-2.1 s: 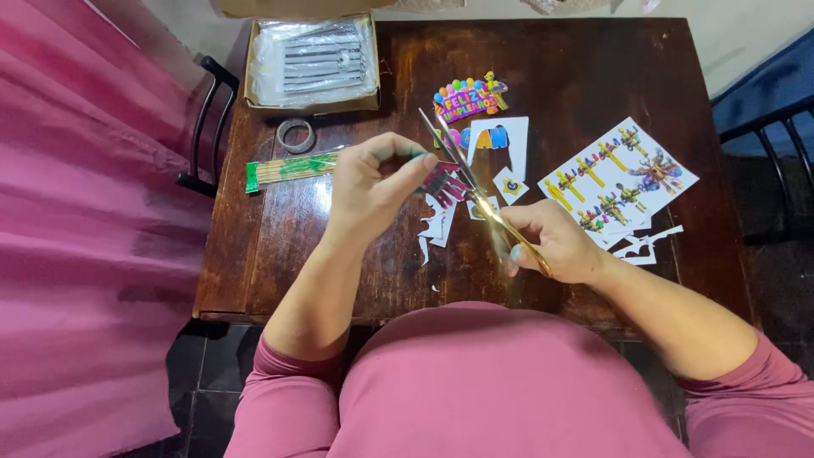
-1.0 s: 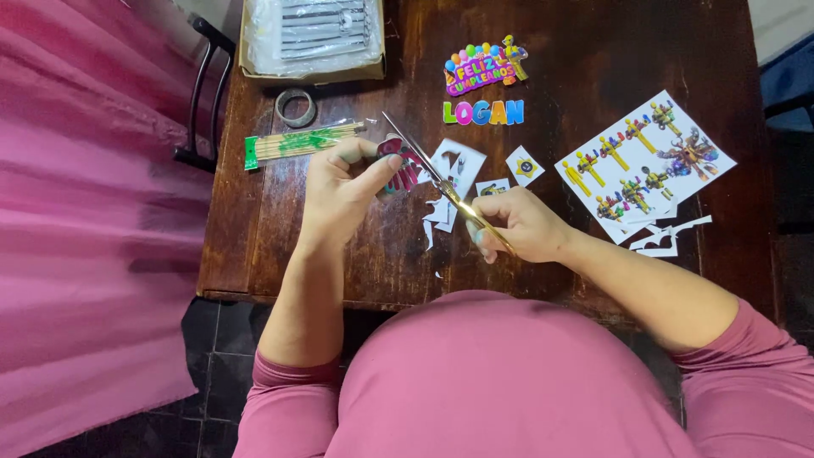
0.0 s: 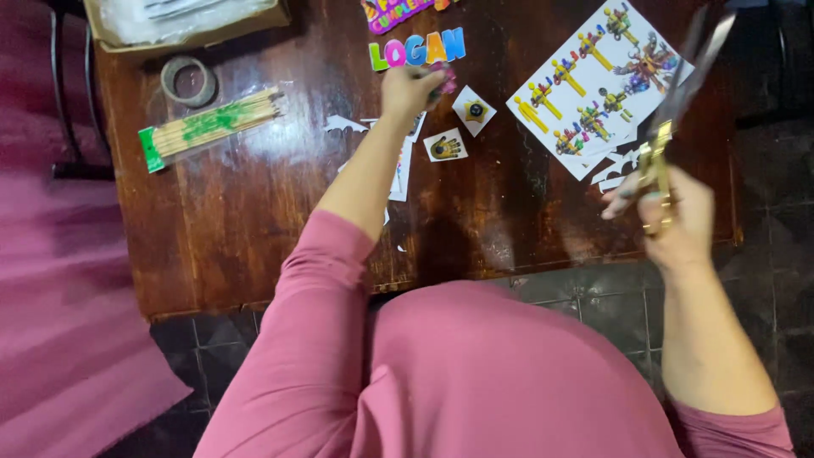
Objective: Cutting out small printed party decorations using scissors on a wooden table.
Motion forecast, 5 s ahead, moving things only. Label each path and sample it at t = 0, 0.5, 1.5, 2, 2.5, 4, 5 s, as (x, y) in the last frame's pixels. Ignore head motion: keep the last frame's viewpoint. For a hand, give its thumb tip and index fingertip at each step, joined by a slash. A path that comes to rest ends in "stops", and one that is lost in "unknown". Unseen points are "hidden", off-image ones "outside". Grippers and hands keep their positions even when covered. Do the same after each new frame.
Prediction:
gold-handled scissors: (661, 142) (663, 168) (589, 150) (578, 154) (444, 299) (434, 376) (425, 354)
pink hand paper cutout: (443, 81) (504, 64) stops
yellow hand paper cutout: (445, 146) (464, 117) (477, 133) (491, 106) outside outside outside
left hand: (441, 69)/(439, 80) (451, 120)/(449, 95) (468, 150)/(470, 104) (477, 112)/(464, 104) (339, 261)/(327, 263) (329, 394)/(328, 368) (311, 377)/(310, 362)
right hand: (651, 193)/(631, 185) (659, 238)/(624, 217) (600, 215)/(571, 206) (569, 215)/(570, 213) (474, 422)/(462, 332) outside/(462, 391) outside/(468, 387)

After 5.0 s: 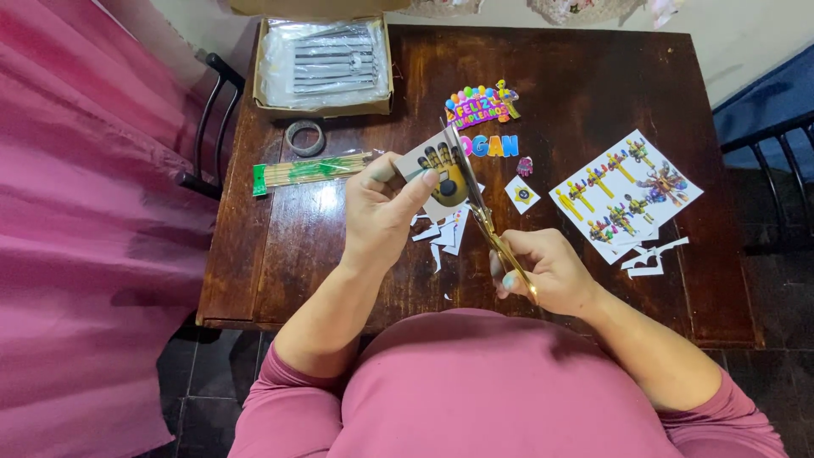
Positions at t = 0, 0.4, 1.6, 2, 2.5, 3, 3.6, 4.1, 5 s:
gold-handled scissors: (482, 214) (492, 222) (488, 209) (494, 202) (496, 210) (499, 210) (500, 221) (478, 225) (486, 222)
yellow hand paper cutout: (441, 176) (460, 188) (456, 180) (462, 189) (454, 192) (449, 175) (466, 158) (452, 163) (452, 189)
left hand: (432, 176)/(427, 180) (452, 191)/(448, 192) (451, 188)/(452, 178) (456, 204)/(464, 191) (445, 202)/(447, 202) (444, 213)/(447, 204) (432, 177)/(434, 174) (416, 166)/(415, 166) (458, 210)/(461, 202)
right hand: (510, 284)/(502, 274) (517, 278)/(495, 274) (502, 267)/(492, 265) (517, 266)/(496, 255) (526, 275)/(511, 259) (526, 278)/(509, 264) (530, 284)/(521, 279) (516, 288)/(513, 282) (548, 273)/(489, 272)

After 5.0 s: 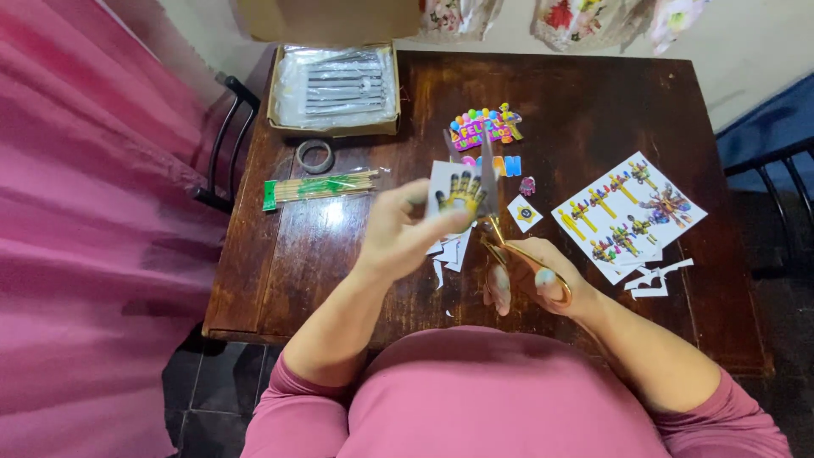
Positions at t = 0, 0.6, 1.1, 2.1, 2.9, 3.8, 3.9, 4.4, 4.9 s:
gold-handled scissors: (491, 226) (490, 226) (491, 231) (501, 223) (490, 217) (477, 234) (476, 236) (473, 239) (485, 235)
yellow hand paper cutout: (458, 195) (465, 200) (471, 201) (468, 204) (438, 168) (437, 171) (436, 172) (447, 201) (457, 214)
left hand: (464, 214)/(466, 207) (454, 194)/(456, 199) (458, 198)/(466, 196) (463, 230)/(469, 221) (418, 178)/(419, 175) (411, 173)/(411, 173) (410, 173)/(410, 175) (430, 205)/(428, 204) (451, 231)/(450, 221)
right hand: (553, 275)/(493, 277) (549, 272)/(503, 289) (524, 276)/(494, 288) (529, 271)/(505, 270) (522, 283)/(510, 276) (513, 296)/(517, 292) (505, 298)/(514, 293) (523, 302)/(506, 301) (543, 292)/(508, 302)

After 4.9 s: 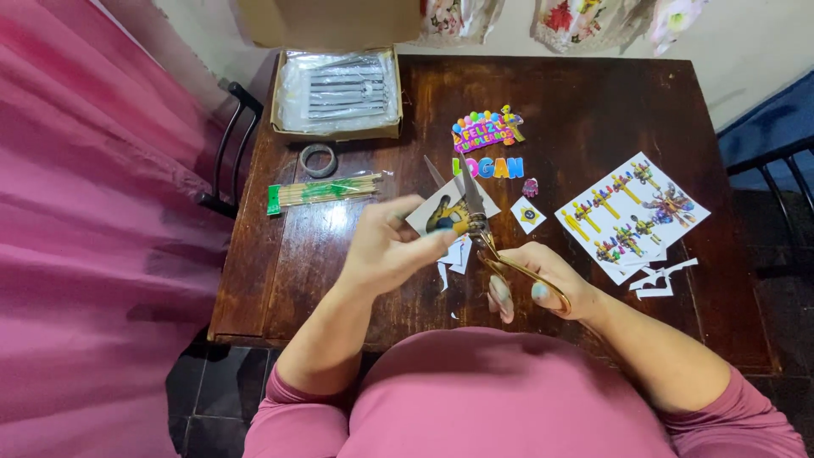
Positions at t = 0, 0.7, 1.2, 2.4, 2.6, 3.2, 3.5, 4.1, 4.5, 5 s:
gold-handled scissors: (481, 237) (488, 241) (492, 241) (494, 226) (490, 223) (487, 220) (482, 233) (481, 240) (477, 242) (483, 236)
yellow hand paper cutout: (453, 216) (471, 212) (475, 212) (452, 211) (436, 191) (427, 175) (424, 180) (420, 183) (430, 195) (449, 209)
left hand: (447, 233)/(447, 223) (454, 222)/(451, 228) (460, 226)/(461, 232) (430, 208)/(428, 210) (419, 182)/(420, 182) (409, 186)/(410, 188) (401, 178)/(402, 178) (398, 178)/(398, 180) (408, 191)/(407, 192) (437, 224)/(438, 215)
right hand: (539, 292)/(506, 303) (539, 285)/(492, 291) (522, 285)/(490, 283) (528, 292)/(511, 281) (523, 290)/(513, 280) (523, 287)/(514, 278) (523, 295)/(524, 287) (516, 300)/(522, 293) (515, 297)/(516, 298) (535, 293)/(505, 293)

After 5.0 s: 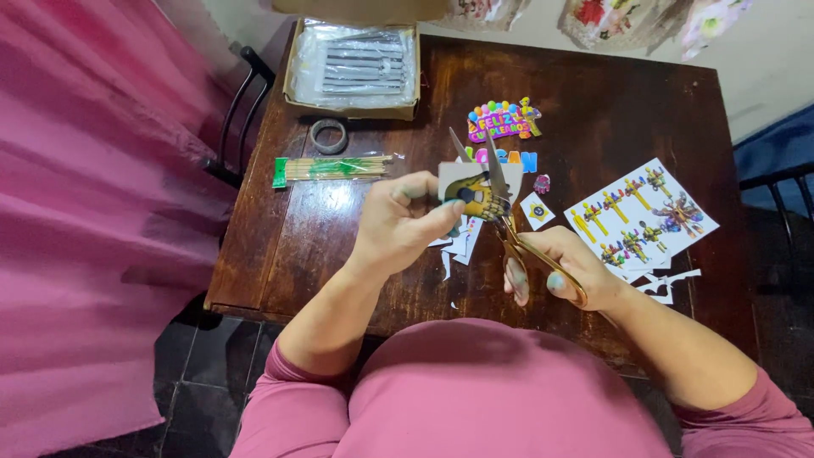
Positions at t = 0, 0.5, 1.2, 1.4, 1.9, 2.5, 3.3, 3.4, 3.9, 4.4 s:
yellow hand paper cutout: (474, 193) (497, 199) (499, 194) (483, 191) (485, 197) (490, 203) (462, 179) (460, 178) (454, 178) (473, 185)
left hand: (461, 207)/(462, 199) (478, 206)/(475, 211) (475, 203)/(477, 209) (455, 186)/(459, 192) (476, 216)/(477, 217) (479, 224)/(477, 223) (441, 168)/(439, 170) (440, 163)/(438, 165) (437, 161)/(434, 165) (458, 170)/(456, 175)
right hand: (560, 285)/(521, 285) (561, 278)/(515, 284) (533, 278)/(509, 274) (539, 283)/(517, 278) (552, 286)/(521, 269) (554, 290)/(522, 270) (558, 291)/(548, 284) (552, 294)/(552, 285) (546, 298)/(547, 288) (557, 280)/(515, 279)

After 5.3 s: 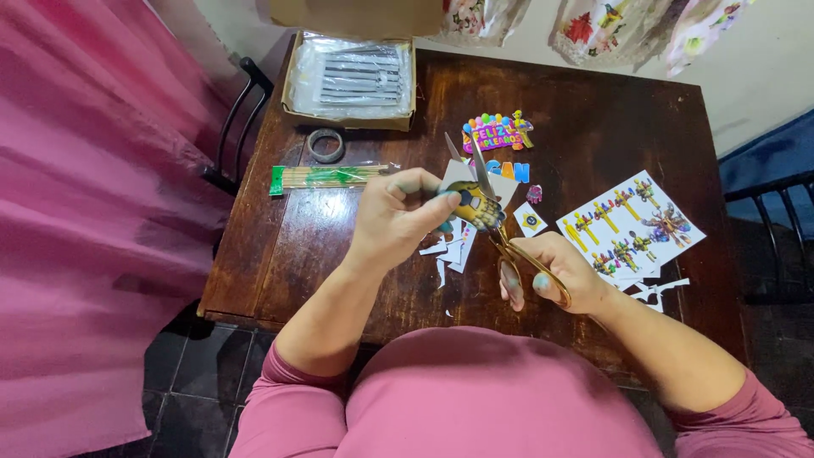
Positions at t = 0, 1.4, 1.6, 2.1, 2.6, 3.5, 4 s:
yellow hand paper cutout: (474, 201) (487, 197) (470, 202) (471, 216) (469, 217) (450, 192) (445, 193)
left hand: (455, 199)/(454, 200) (453, 200)/(453, 202) (440, 187)/(441, 189) (448, 192)/(444, 196) (448, 189)/(445, 192) (440, 187)/(437, 187) (437, 183)/(433, 185)
right hand: (541, 281)/(520, 293) (537, 281)/(516, 287) (539, 286)/(519, 290) (539, 292)/(515, 291) (540, 289)/(516, 287) (541, 289)/(523, 286) (531, 295)/(523, 297)

